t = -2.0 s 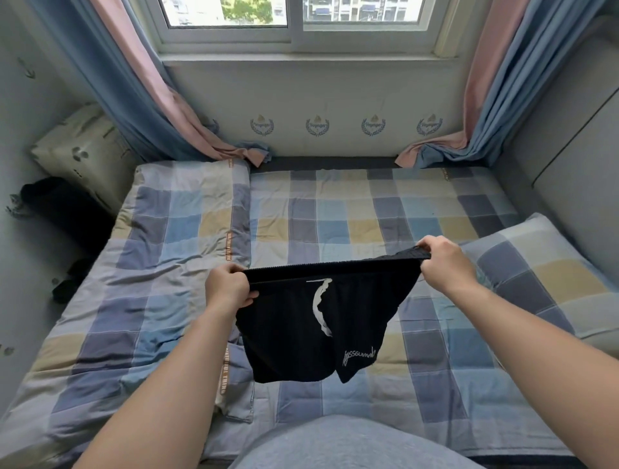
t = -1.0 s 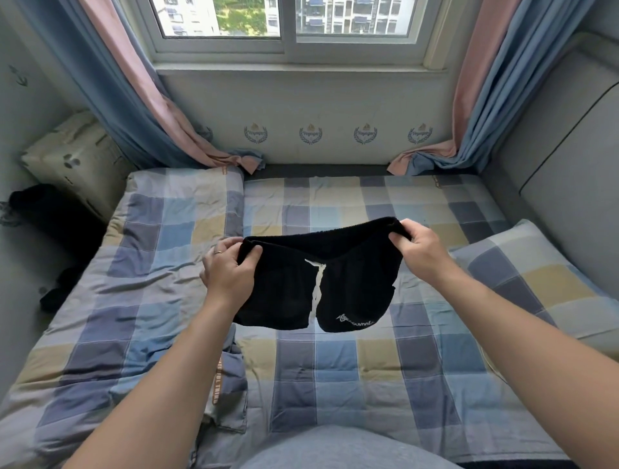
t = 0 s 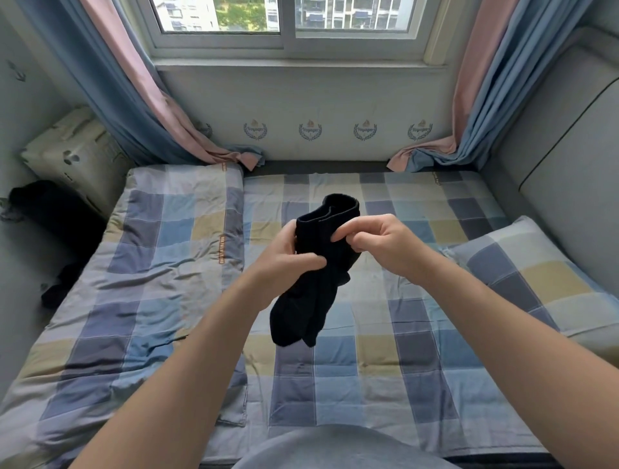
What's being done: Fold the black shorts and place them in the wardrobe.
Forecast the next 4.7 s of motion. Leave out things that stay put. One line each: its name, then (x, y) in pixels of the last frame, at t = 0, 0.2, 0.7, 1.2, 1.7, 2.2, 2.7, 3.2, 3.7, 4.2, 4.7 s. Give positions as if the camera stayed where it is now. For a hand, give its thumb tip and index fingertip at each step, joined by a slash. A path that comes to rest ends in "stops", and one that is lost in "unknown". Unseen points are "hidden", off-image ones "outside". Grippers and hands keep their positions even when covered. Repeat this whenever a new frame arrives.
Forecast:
black shorts: (317, 271) (322, 273) (337, 330) (345, 302) (345, 274) (331, 372) (331, 369) (333, 368) (332, 370) (339, 402) (357, 409)
left hand: (325, 261)/(323, 230) (322, 259)/(318, 231) (313, 278)/(320, 258) (328, 284)/(322, 266) (319, 273)/(323, 260) (310, 438)/(315, 427) (312, 386)/(314, 374) (315, 349)/(295, 339) (324, 365)/(310, 365) (317, 388)/(310, 390) (334, 389)/(326, 388)
right hand: (351, 237)/(332, 240) (352, 233)/(333, 230) (350, 274)/(339, 282) (344, 268)/(345, 258) (353, 273)/(359, 265) (343, 437)/(344, 431) (338, 383)/(346, 382) (348, 344)/(360, 340) (338, 357)/(344, 365) (348, 386)/(360, 391) (380, 397)/(386, 394)

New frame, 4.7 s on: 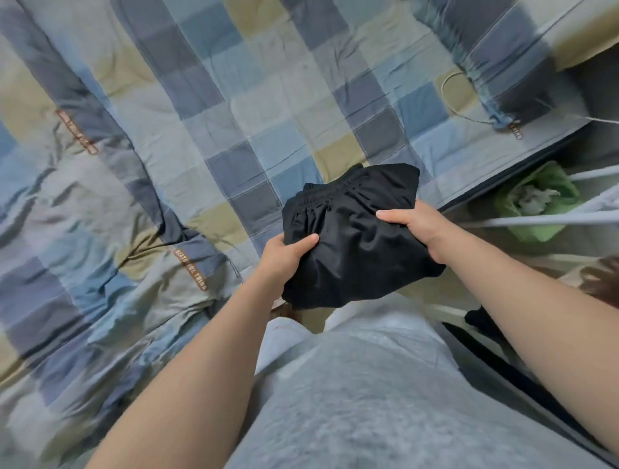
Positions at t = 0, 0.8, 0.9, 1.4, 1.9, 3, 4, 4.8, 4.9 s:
black shorts: (353, 237) outside outside outside outside outside outside outside outside
left hand: (320, 233)/(310, 234) outside outside outside outside outside outside outside outside
right hand: (373, 213)/(377, 205) outside outside outside outside outside outside outside outside

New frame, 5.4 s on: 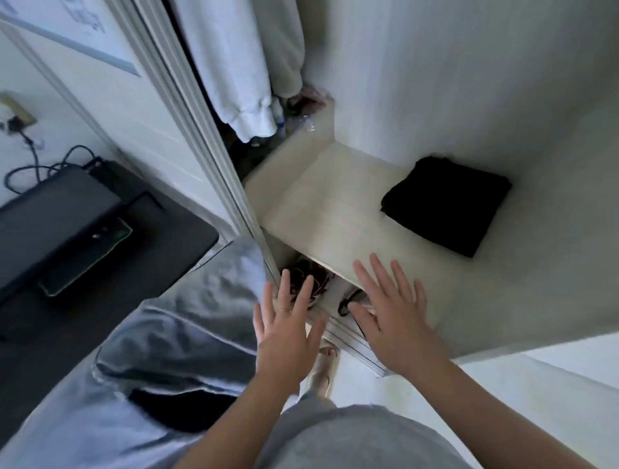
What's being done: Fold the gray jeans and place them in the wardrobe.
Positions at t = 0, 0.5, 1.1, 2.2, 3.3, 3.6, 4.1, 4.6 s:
gray jeans: (169, 348) (169, 348) (133, 397) outside hidden hidden hidden hidden
left hand: (323, 313)/(306, 276) (203, 434)/(162, 411) outside unknown
right hand: (356, 301)/(358, 260) (262, 395)/(253, 345) (127, 451)/(140, 422) unknown

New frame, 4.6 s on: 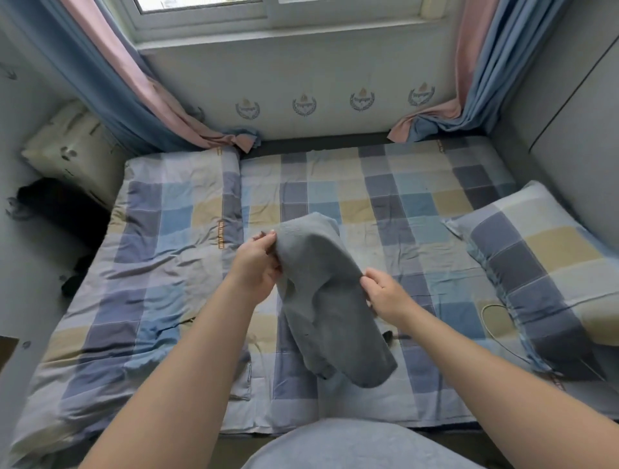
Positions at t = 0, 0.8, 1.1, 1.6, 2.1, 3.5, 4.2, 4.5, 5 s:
gray jeans: (329, 305) (288, 297) (268, 304) (270, 307) (287, 306) (274, 306) (310, 293) (277, 319) (277, 303)
left hand: (274, 234)/(283, 232) (244, 245)/(249, 244) (233, 214)/(242, 220) (212, 227)/(221, 231) (241, 249)/(231, 253) (237, 227)/(239, 216) (284, 289)/(288, 289) (257, 249)/(274, 259) (248, 241)/(266, 249)
right hand: (361, 280)/(366, 294) (314, 231)/(304, 229) (275, 266)/(296, 218) (302, 272)/(298, 283) (291, 235)/(293, 251) (295, 259)/(289, 270) (327, 204)/(317, 213) (308, 275)/(312, 259) (266, 317)/(280, 296)

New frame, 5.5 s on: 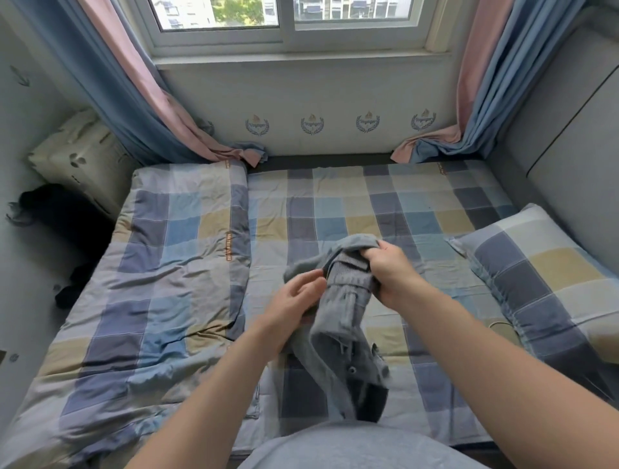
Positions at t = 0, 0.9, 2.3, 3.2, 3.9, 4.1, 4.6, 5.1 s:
gray jeans: (337, 324) (322, 355) (331, 345) (326, 343) (326, 303) (323, 251) (329, 14) outside
left hand: (330, 278)/(325, 273) (323, 272)/(334, 275) (233, 321)/(243, 314) (225, 319)/(229, 310) (222, 228)/(217, 237) (189, 123)/(192, 137) outside outside
right hand: (356, 253)/(346, 250) (334, 302)/(338, 270) (445, 299)/(432, 295) (435, 295)/(422, 286) (443, 215)/(443, 218) (465, 94)/(473, 105) outside outside

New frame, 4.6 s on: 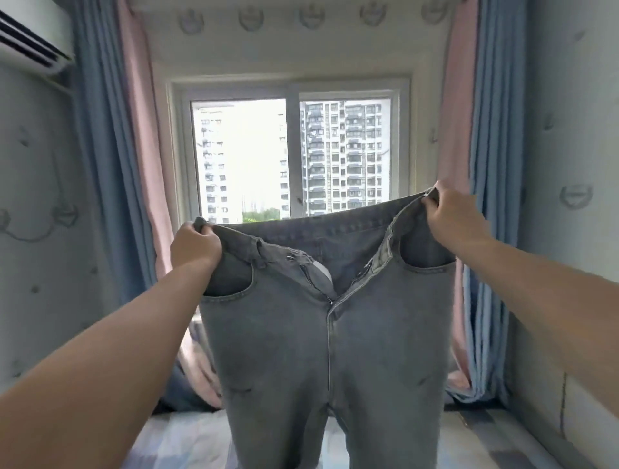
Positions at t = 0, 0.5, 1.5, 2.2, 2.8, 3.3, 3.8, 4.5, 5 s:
gray jeans: (327, 358) (317, 326) (308, 288) (246, 303) hidden hidden outside outside outside
left hand: (201, 223)/(196, 228) (196, 234)/(216, 240) (291, 199)/(291, 178) (171, 135)/(178, 129) unknown
right hand: (427, 196)/(432, 204) (415, 202)/(412, 204) (287, 147)/(293, 154) (276, 169)/(290, 170) unknown

